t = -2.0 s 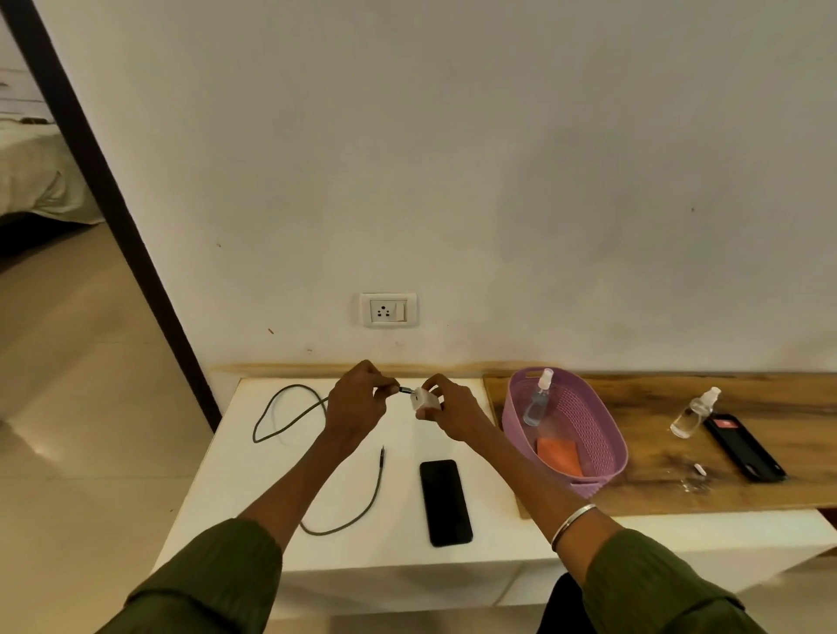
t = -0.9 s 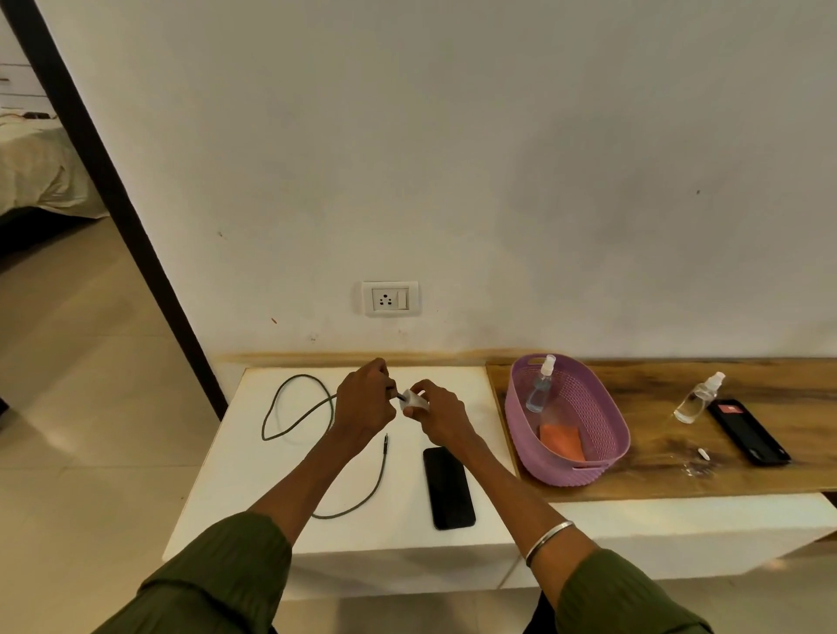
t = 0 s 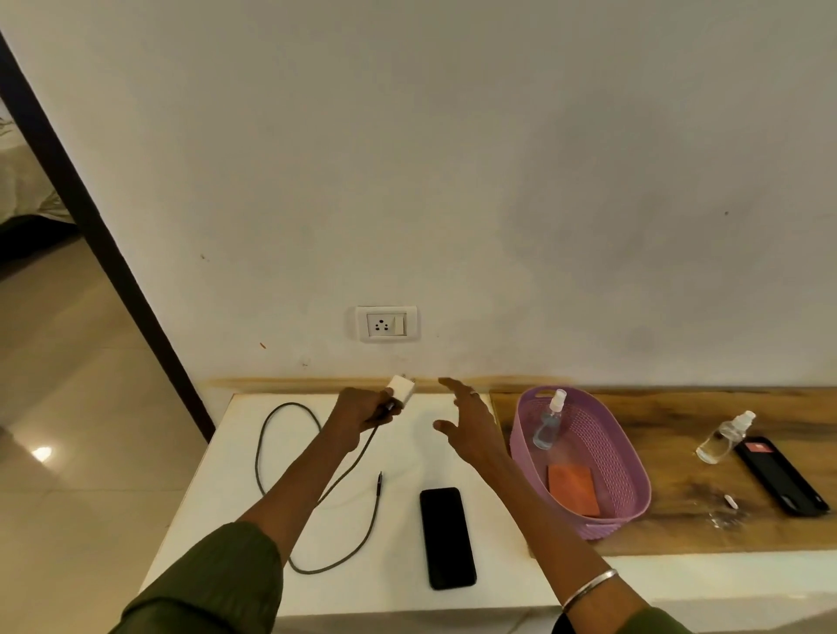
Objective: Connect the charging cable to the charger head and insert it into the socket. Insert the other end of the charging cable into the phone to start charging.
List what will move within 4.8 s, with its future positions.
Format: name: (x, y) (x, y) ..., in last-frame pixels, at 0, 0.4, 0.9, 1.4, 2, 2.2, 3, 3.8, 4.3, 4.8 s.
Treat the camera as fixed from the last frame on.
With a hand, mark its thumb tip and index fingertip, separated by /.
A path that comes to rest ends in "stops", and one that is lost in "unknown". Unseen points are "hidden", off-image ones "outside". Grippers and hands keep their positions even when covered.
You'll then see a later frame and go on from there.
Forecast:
white charger head: (400, 388) (380, 347) (381, 336) (382, 343) (382, 340) stops
dark charging cable: (288, 404) (287, 400) (289, 401) (289, 401) (290, 401) (290, 401) (286, 403) (302, 483) stops
black smartphone: (447, 537) (447, 537) (447, 537) (447, 537) (447, 537) (447, 537) (447, 537) (444, 536) (442, 536) (440, 506)
left hand: (393, 394)/(391, 404) (376, 355)/(378, 366) (377, 342)/(377, 354) (377, 351)/(376, 360) (374, 345)/(372, 355) (374, 337)/(373, 349) (378, 338)/(374, 348) (385, 486)/(371, 493) (375, 504)/(378, 498) (382, 484)/(385, 490)
right hand: (435, 425)/(441, 381) (457, 474)/(456, 448) (465, 485)/(464, 460) (461, 483)/(458, 458) (458, 485)/(455, 462) (455, 485)/(453, 463) (463, 487)/(460, 467) (423, 515)/(467, 495) (414, 539)/(466, 502) (426, 502)/(437, 498)

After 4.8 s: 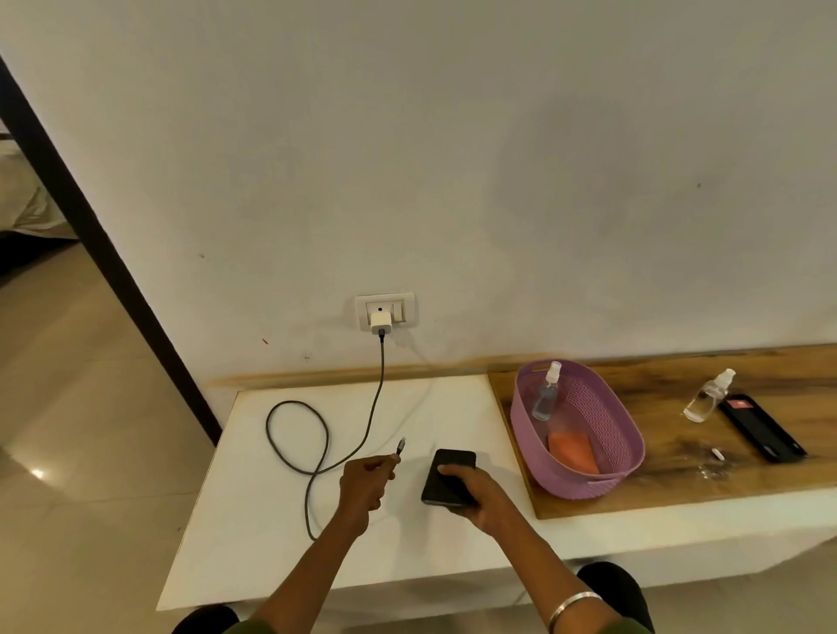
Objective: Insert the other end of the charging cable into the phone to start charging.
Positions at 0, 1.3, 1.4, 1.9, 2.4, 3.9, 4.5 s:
dark charging cable: (316, 472) (349, 502) (350, 501) (353, 502) (358, 498) (355, 449) (355, 449)
black smartphone: (450, 478) (442, 426) (443, 428) (445, 431) (451, 420) (456, 447) (445, 470)
left hand: (394, 461)/(397, 466) (432, 446)/(436, 443) (433, 448)/(438, 446) (432, 454)/(439, 452) (432, 462)/(421, 446) (339, 536)/(344, 515) (333, 536)/(317, 503)
right hand: (437, 474)/(446, 471) (463, 425)/(429, 420) (461, 428)/(431, 423) (458, 425)/(435, 419) (474, 404)/(432, 407) (429, 451)/(465, 432) (421, 478)/(456, 447)

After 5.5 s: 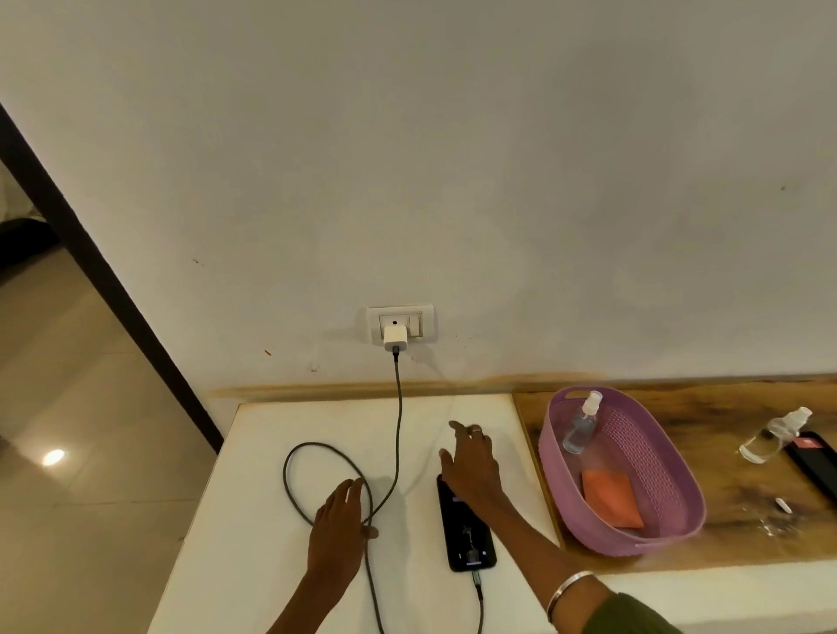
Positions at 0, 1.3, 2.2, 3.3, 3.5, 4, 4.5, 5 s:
dark charging cable: (370, 515) (370, 515) (370, 515) (379, 543) (353, 566) (355, 569) (393, 549) (415, 533)
left hand: (377, 519)/(360, 471) (377, 498)/(367, 468) (372, 541)/(367, 508) (411, 405)/(419, 404) (394, 444)/(426, 460) (375, 577)/(350, 561) (368, 580)/(386, 537) (377, 566)/(400, 547)
right hand: (441, 443)/(452, 412) (506, 470)/(499, 419) (488, 579)/(493, 555) (507, 586)/(507, 556) (508, 587)/(508, 558) (509, 590)/(510, 559) (469, 589)/(505, 553) (454, 570)/(482, 531)

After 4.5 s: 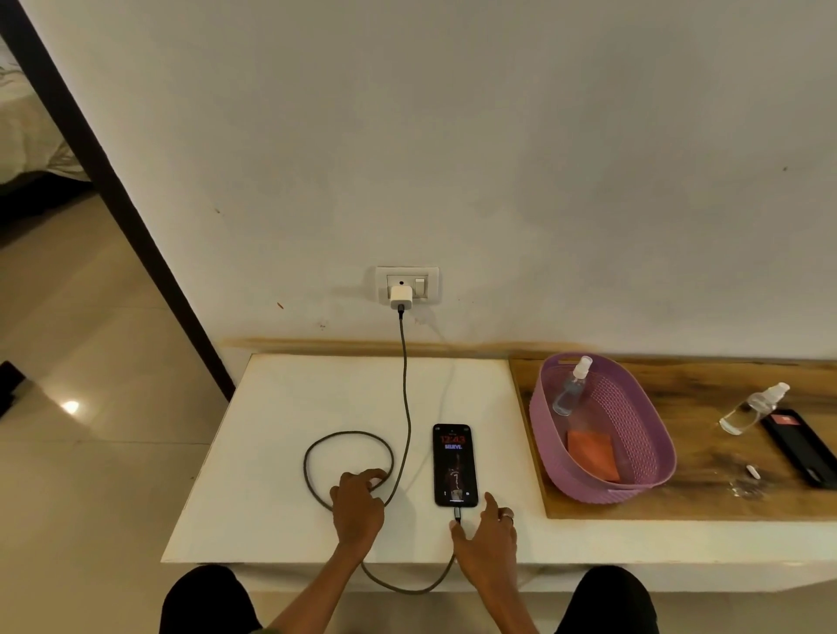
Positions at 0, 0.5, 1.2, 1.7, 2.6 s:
dark charging cable: (388, 477) (409, 467) (405, 441) (409, 441) (386, 454)
black smartphone: (455, 465) (451, 460) (451, 418) (449, 410) (449, 411)
left hand: (365, 507)/(382, 473) (373, 498)/(395, 482) (383, 454)/(383, 464) (397, 452)/(395, 427) (380, 445)/(384, 426)
right hand: (454, 521)/(489, 494) (442, 505)/(469, 474) (452, 462)/(479, 429) (446, 447)/(472, 424) (455, 448)/(484, 424)

